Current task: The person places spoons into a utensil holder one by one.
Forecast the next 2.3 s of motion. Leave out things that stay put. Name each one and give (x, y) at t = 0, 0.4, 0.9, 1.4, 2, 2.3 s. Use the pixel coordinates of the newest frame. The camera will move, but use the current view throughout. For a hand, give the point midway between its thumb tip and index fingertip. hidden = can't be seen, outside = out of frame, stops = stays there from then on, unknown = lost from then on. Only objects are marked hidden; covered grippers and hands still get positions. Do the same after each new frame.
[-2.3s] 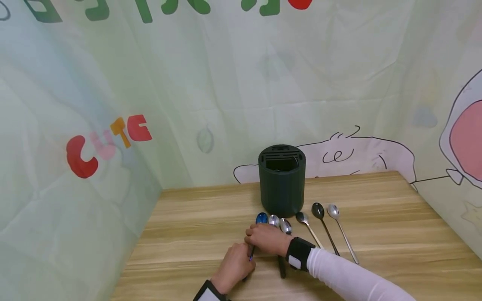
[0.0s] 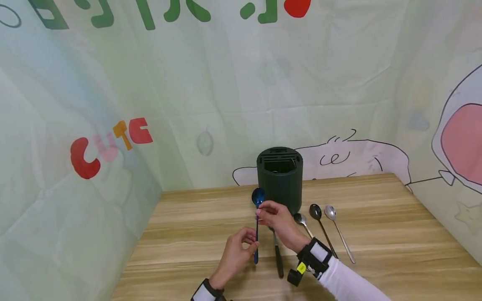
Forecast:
blue metal spoon: (258, 223) (259, 222) (263, 209) (269, 194) (273, 180) (273, 164)
left hand: (249, 238) (251, 233) (256, 220) (261, 205) (265, 187) (266, 174)
right hand: (248, 208) (250, 207) (254, 198) (259, 187) (265, 170) (264, 159)

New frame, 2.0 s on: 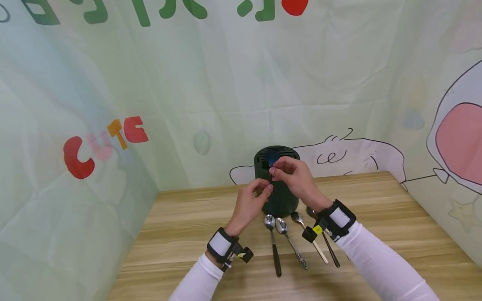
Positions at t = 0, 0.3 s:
blue metal spoon: (271, 179) (271, 163)
left hand: (263, 186) (264, 173)
right hand: (262, 169) (262, 158)

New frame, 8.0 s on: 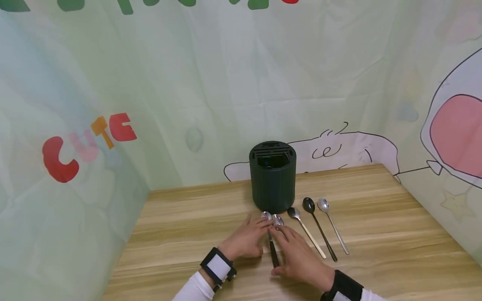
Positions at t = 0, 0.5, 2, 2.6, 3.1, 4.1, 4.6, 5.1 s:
steel spoon with dark handle: (271, 241) (271, 241) (265, 235) (264, 214) (262, 217) (269, 195) (275, 193) (279, 177)
left hand: (260, 236) (262, 240) (255, 217) (244, 206) (252, 211) (260, 192) (266, 189) (269, 175)
right hand: (261, 248) (262, 252) (269, 241) (266, 228) (263, 231) (261, 195) (263, 186) (266, 173)

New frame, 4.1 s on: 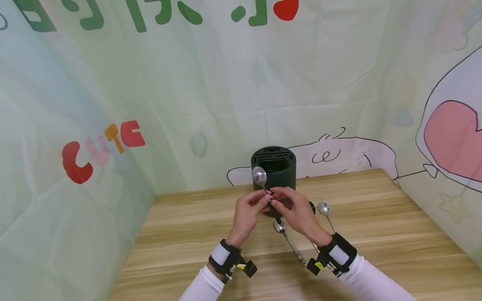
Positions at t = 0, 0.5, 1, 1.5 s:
steel spoon with dark handle: (268, 194) (274, 192) (276, 176) (280, 167)
left hand: (261, 194) (266, 190) (269, 176) (271, 167)
right hand: (262, 196) (263, 187) (266, 174) (269, 165)

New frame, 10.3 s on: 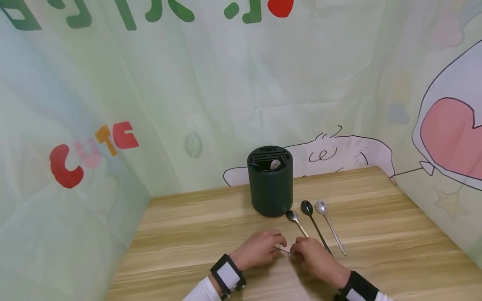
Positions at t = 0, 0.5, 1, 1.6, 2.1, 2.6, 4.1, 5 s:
ornate silver spoon: (282, 249) (280, 221) (277, 210) (274, 217) (276, 217) (274, 202) (262, 151) (261, 155)
left hand: (274, 246) (253, 196) (261, 201) (266, 212) (269, 215) (265, 205) (254, 156) (254, 158)
right hand: (285, 253) (279, 234) (272, 226) (268, 230) (267, 208) (264, 195) (254, 148) (252, 152)

